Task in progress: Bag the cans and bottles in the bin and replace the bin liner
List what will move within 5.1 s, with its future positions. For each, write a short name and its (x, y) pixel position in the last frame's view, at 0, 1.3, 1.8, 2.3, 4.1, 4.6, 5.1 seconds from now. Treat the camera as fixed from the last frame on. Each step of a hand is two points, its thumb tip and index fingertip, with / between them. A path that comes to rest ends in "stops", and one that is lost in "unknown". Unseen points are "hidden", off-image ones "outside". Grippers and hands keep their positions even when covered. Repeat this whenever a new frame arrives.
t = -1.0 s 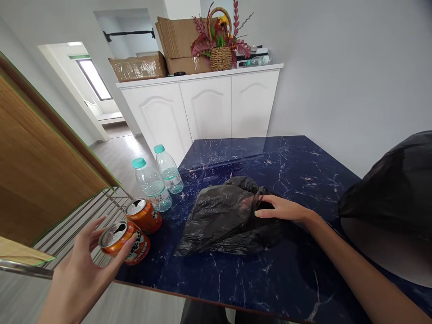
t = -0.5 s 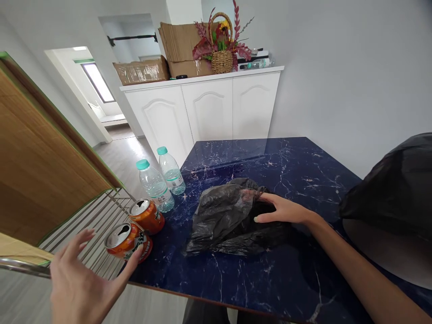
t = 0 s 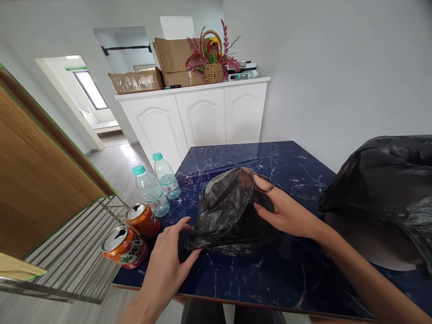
loose black plastic bag: (233, 214) (227, 267) (238, 277) (246, 279) (235, 246) (235, 245) (236, 250)
right hand: (252, 203)/(244, 170) (286, 236)/(277, 217) outside/(299, 315) outside (274, 287)/(252, 255) (264, 275)/(255, 238) (321, 302)/(279, 285)

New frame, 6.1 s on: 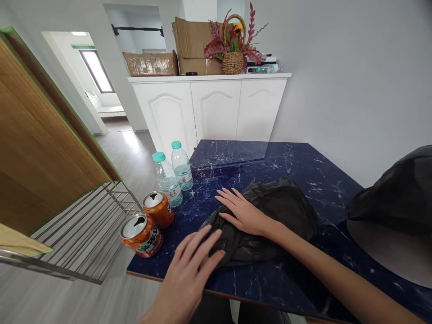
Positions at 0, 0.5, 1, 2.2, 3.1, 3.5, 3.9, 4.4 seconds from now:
loose black plastic bag: (260, 223) (244, 226) (239, 227) (247, 228) (251, 227) (246, 228) (245, 223) (245, 224)
left hand: (201, 262)/(226, 246) (209, 282)/(210, 245) (198, 288)/(202, 254) (259, 264)/(262, 229) (237, 259)/(240, 242) (237, 215)/(233, 227) (241, 212)/(249, 201) (243, 235)/(252, 211)
right hand: (221, 215)/(214, 198) (223, 210)/(218, 195) (247, 212)/(241, 197) (256, 199)/(255, 182) (283, 254)/(271, 256) (270, 238)/(258, 214) (255, 223)/(246, 206) (256, 222)/(246, 204)

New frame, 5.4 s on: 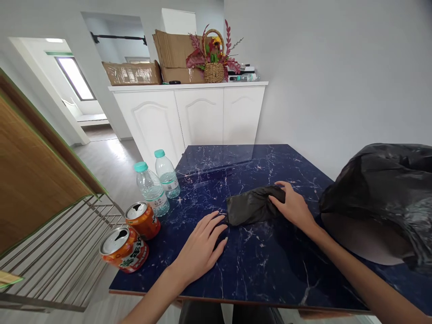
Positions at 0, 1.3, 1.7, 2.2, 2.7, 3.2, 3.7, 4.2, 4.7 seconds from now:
loose black plastic bag: (254, 205) (303, 176) (299, 183) stops
left hand: (225, 241)/(230, 229) (309, 193)/(301, 188) (290, 200)/(289, 190) (258, 231)/(261, 211) (212, 254)/(216, 228) (211, 252)/(212, 228) stops
right hand: (269, 197)/(273, 185) (311, 243)/(303, 225) (309, 243)/(301, 227) (311, 246)/(303, 239) (311, 249)/(304, 244) (316, 248)/(308, 242) stops

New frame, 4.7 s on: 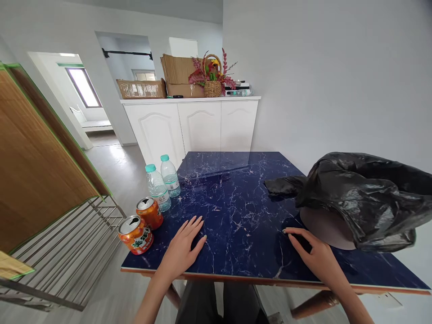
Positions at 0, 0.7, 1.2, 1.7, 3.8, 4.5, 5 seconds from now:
grey bin with black liner: (359, 201) (359, 201) (359, 201) (359, 201) (359, 201) (355, 203) (326, 203)

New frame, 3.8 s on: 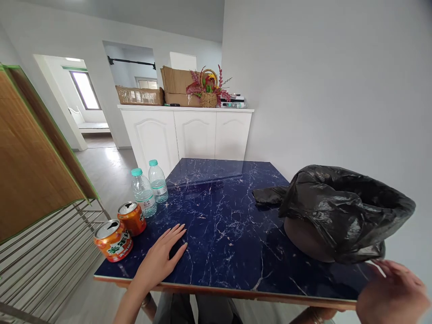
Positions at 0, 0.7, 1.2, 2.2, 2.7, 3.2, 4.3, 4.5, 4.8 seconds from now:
grey bin with black liner: (341, 214) (333, 217) (302, 215) (236, 210) stops
clear bottle with teal cap: (158, 182) (158, 182) (158, 182) (158, 182) (180, 152) (239, 171) (219, 192) stops
left hand: (185, 247)/(188, 230) (185, 248)/(188, 233) (184, 248)/(188, 233) (161, 166)/(160, 161) (176, 145)/(177, 136) (238, 165)/(259, 134) (225, 170)/(226, 173) (209, 179)/(215, 168) (194, 174)/(200, 177)
right hand: (389, 267)/(382, 265) (354, 219)/(335, 213) unknown

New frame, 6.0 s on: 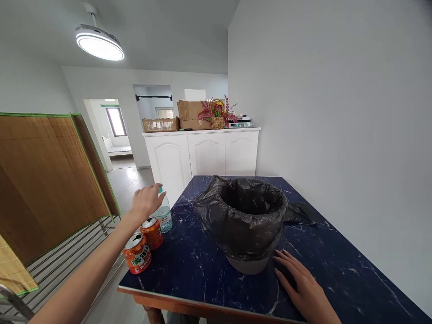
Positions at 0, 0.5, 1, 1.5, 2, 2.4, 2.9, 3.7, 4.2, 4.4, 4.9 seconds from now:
clear bottle with teal cap: (163, 211) (199, 150) (248, 202) (244, 213) hidden hidden hidden hidden hidden hidden hidden
orange soda can: (152, 234) (152, 234) (152, 234) (152, 234) (155, 234) (221, 176) (252, 204) stops
orange soda can: (137, 253) (137, 253) (137, 253) (137, 253) (137, 253) (137, 253) (137, 253) (177, 188) (253, 204) stops
left hand: (165, 192)/(163, 186) (188, 144)/(183, 128) (259, 204)/(261, 199) (189, 180)/(188, 178) (154, 231)/(157, 219) (219, 183)/(208, 165) (189, 200)/(183, 187) (178, 191)/(164, 178) (229, 179)/(217, 164) (187, 203)/(182, 197) (182, 242)/(181, 230)

